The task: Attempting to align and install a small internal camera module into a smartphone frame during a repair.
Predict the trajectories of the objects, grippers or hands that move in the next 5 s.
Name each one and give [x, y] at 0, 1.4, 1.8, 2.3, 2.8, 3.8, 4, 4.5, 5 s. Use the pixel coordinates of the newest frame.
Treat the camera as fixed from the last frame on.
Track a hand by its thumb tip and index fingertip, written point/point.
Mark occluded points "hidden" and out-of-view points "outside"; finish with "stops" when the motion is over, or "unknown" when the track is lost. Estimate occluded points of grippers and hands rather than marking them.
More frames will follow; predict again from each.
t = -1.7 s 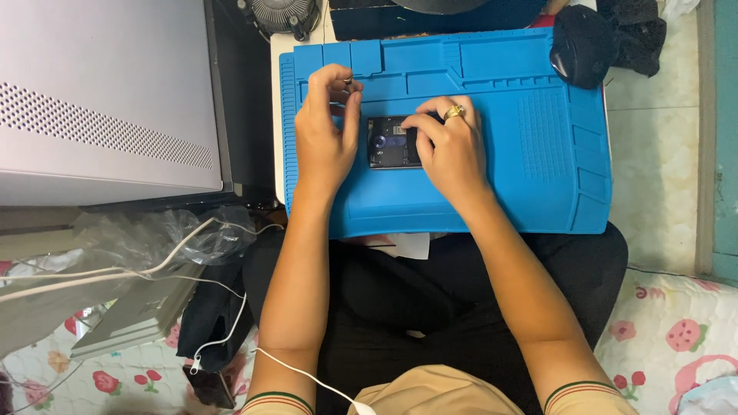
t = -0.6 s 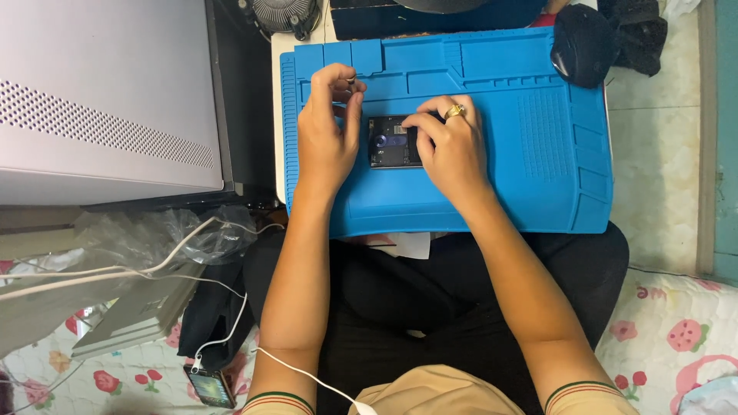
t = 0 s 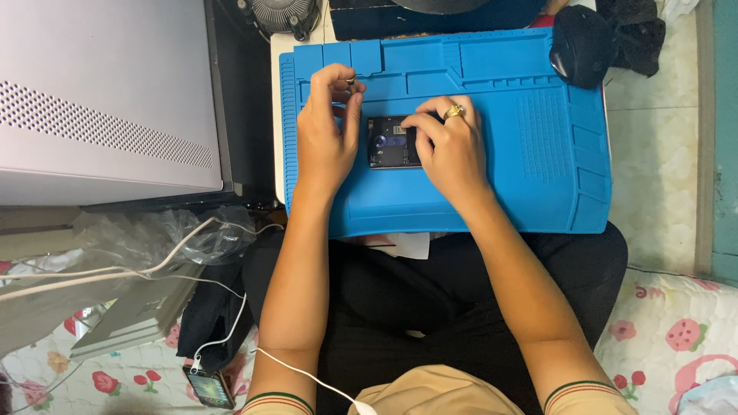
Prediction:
gold precision screwdriver: [352, 91] [350, 90] [350, 90] [350, 90] [349, 90] [346, 91] [346, 90] [347, 90] [303, 89]
left hand: [356, 96]/[352, 77] [353, 96]/[354, 70] [355, 96]/[354, 70] [354, 97]/[354, 71] [351, 95]/[348, 69] [348, 93]/[339, 64] [346, 93]/[337, 65] [349, 93]/[338, 64] [305, 85]/[289, 64]

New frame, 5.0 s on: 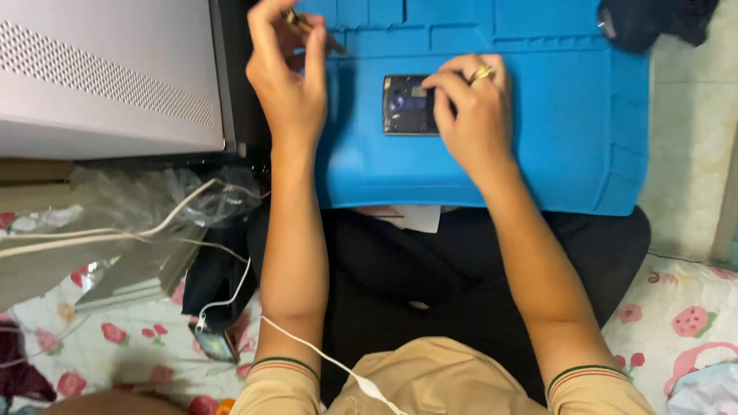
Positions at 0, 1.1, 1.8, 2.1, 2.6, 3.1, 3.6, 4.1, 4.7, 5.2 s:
gold precision screwdriver: [314, 32] [391, 55] stops
left hand: [316, 28]/outside [388, 44]/[370, 13] [389, 47]/[369, 16] [391, 46]/[371, 17] [387, 46]/[367, 16] [390, 47]/[370, 17] [392, 47]/[372, 17] [398, 52]/[382, 22] stops
right hand: [442, 85]/[426, 88] [415, 95]/[424, 76] [428, 85]/[430, 87] [429, 85]/[429, 87] [428, 86]/[428, 85] [428, 85]/[429, 85] [427, 84]/[430, 86] [426, 86]/[430, 86] [409, 106]/[426, 73] [401, 128]/[421, 72]

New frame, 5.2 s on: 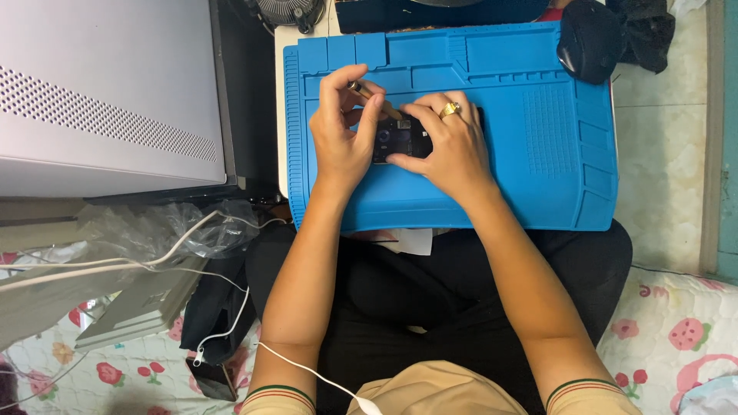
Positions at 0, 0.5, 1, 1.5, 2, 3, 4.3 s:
gold precision screwdriver: [377, 101] [374, 101] [373, 101] [367, 100] [381, 118] hidden hidden
left hand: [379, 96]/[365, 71] [374, 95]/[363, 71] [373, 94]/[362, 70] [367, 88]/[348, 65] [378, 106]/[358, 100] [407, 120]/[398, 103] [409, 115]/[410, 112]

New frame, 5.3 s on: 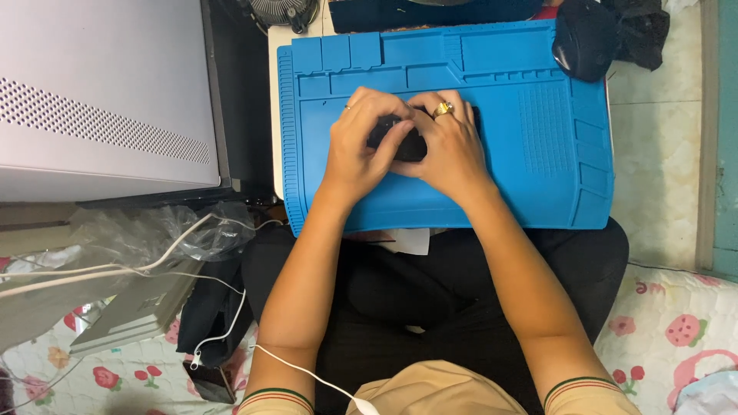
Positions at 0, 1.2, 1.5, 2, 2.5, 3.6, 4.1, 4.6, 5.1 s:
left hand: [411, 119]/[411, 114] [412, 121]/[421, 97] [413, 123]/[423, 97] [375, 104]/[365, 65] [284, 86]/[281, 99] [356, 88]/[326, 57] [374, 96]/[348, 61] [378, 97]/[352, 63] [379, 97]/[355, 64]
right hand: [384, 162]/[405, 127] [387, 161]/[410, 130] [385, 162]/[411, 132] [386, 170]/[394, 116] [383, 169]/[394, 115] [393, 133]/[398, 112] [399, 128]/[408, 126] stops

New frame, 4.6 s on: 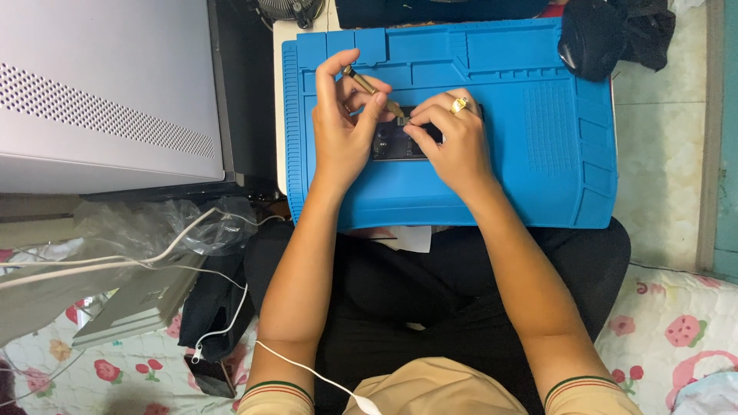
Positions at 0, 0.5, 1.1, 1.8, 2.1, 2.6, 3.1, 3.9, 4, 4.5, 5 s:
gold precision screwdriver: [375, 93] [376, 94] [379, 95] [388, 125] [396, 123] [410, 129] hidden hidden hidden hidden hidden
left hand: [383, 92]/[358, 57] [384, 92]/[361, 59] [389, 96]/[366, 59] [383, 111]/[375, 113] [402, 120]/[394, 116] [418, 131]/[424, 114] [420, 131]/[428, 123] [425, 137]/[431, 127] [420, 132]/[432, 126] [428, 140]/[434, 133] [426, 136]/[438, 132]
right hand: [404, 125]/[414, 125] [404, 125]/[415, 123] [403, 129]/[419, 126] [412, 122]/[415, 118] [410, 120]/[418, 123] [421, 120]/[434, 124] [410, 117]/[427, 126] [415, 118]/[421, 126] [414, 116]/[424, 127] [415, 116]/[422, 128] [419, 110]/[425, 129]

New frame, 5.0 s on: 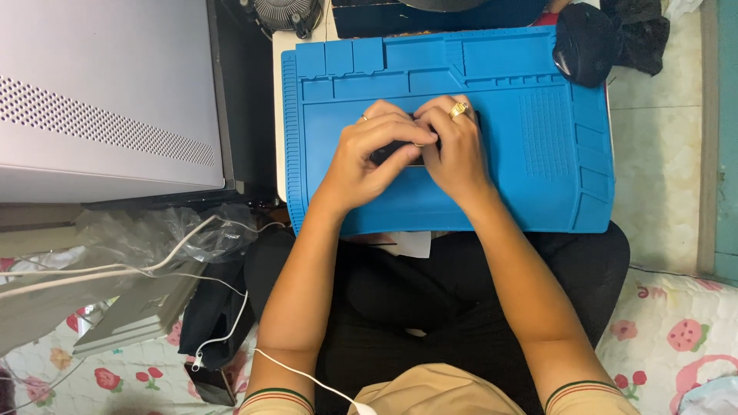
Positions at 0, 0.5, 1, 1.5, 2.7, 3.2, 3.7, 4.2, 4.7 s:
left hand: [424, 144]/[436, 140] [424, 142]/[434, 135] [371, 101]/[361, 85] [367, 98]/[354, 84] [366, 96]/[352, 82] [364, 95]/[351, 82] [367, 96]/[352, 82] [374, 101]/[362, 87] [387, 109]/[381, 95]
right hand: [418, 118]/[424, 137] [415, 123]/[421, 133] [408, 126]/[414, 133] [406, 127]/[415, 133] [406, 126]/[418, 133] [406, 127]/[420, 134] [405, 127]/[419, 134] [404, 128]/[419, 134] [397, 139]/[410, 124]

